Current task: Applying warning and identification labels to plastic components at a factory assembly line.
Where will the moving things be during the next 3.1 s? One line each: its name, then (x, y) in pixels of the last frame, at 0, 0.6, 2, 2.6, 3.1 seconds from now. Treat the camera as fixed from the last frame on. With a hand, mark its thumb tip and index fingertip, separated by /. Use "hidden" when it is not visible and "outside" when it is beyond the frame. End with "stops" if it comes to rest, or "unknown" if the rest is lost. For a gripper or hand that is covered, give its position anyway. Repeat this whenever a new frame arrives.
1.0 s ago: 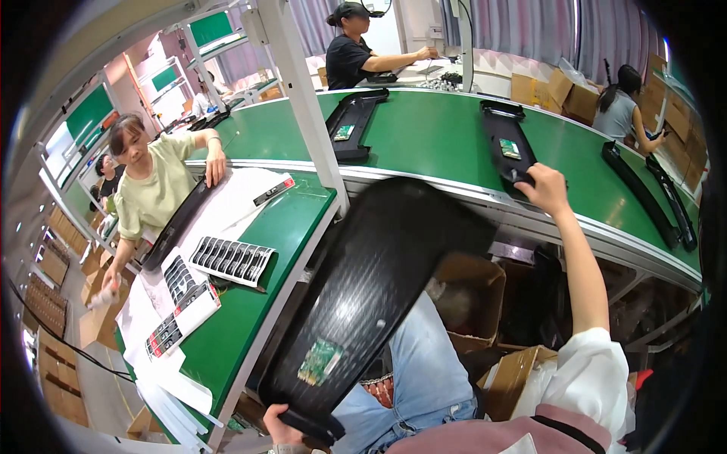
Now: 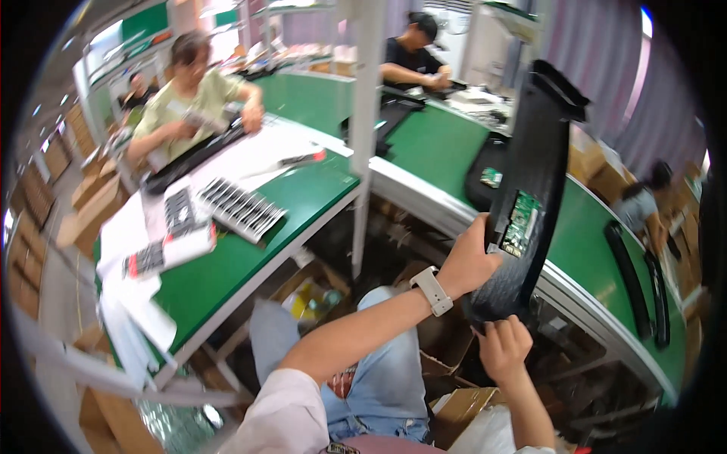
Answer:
black plastic panel with circuit board: (529, 199) (360, 354) (350, 354) stops
small sticker label: hidden hidden (200, 227) (191, 236) (180, 247)
left hand: (497, 252)/(496, 217) (299, 358)/(302, 343) (197, 240)/(195, 231) (133, 219)/(134, 221) (184, 262)/(184, 254)
right hand: (476, 335)/(486, 323) (263, 290)/(251, 279) (205, 238)/(204, 221) (205, 246)/(197, 239) (184, 244)/(186, 250)

